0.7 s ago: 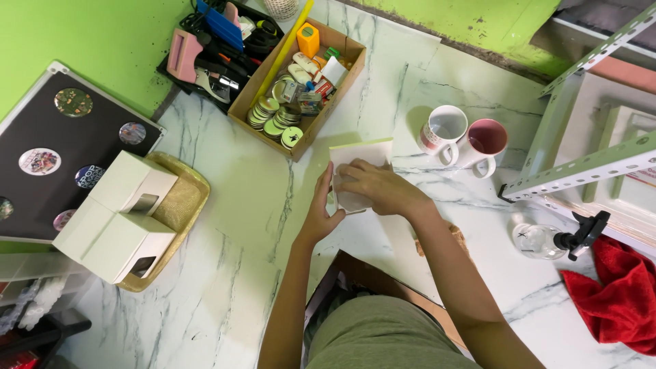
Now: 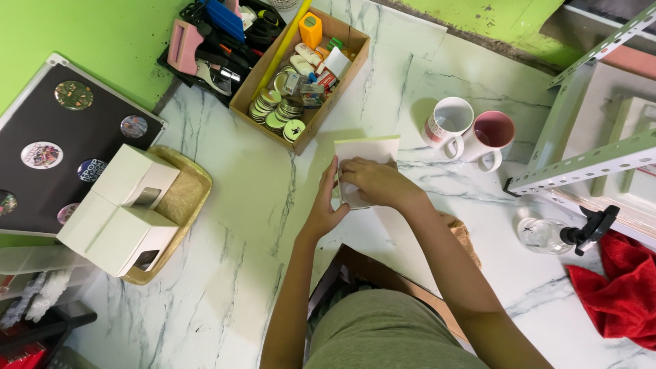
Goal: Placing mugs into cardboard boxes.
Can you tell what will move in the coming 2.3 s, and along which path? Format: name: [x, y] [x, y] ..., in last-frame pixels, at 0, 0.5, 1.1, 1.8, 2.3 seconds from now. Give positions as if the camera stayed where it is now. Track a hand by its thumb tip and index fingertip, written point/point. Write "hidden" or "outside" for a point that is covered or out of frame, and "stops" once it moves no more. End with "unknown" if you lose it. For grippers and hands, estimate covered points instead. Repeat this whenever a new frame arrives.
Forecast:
left hand: [346, 205]/[334, 157] [343, 190]/[342, 168] [354, 201]/[342, 175] [348, 202]/[346, 194] [347, 200]/[344, 193]
right hand: [361, 190]/[344, 181] [402, 170]/[402, 155] [387, 198]/[383, 173] [388, 199]/[384, 186] [388, 198]/[388, 187]

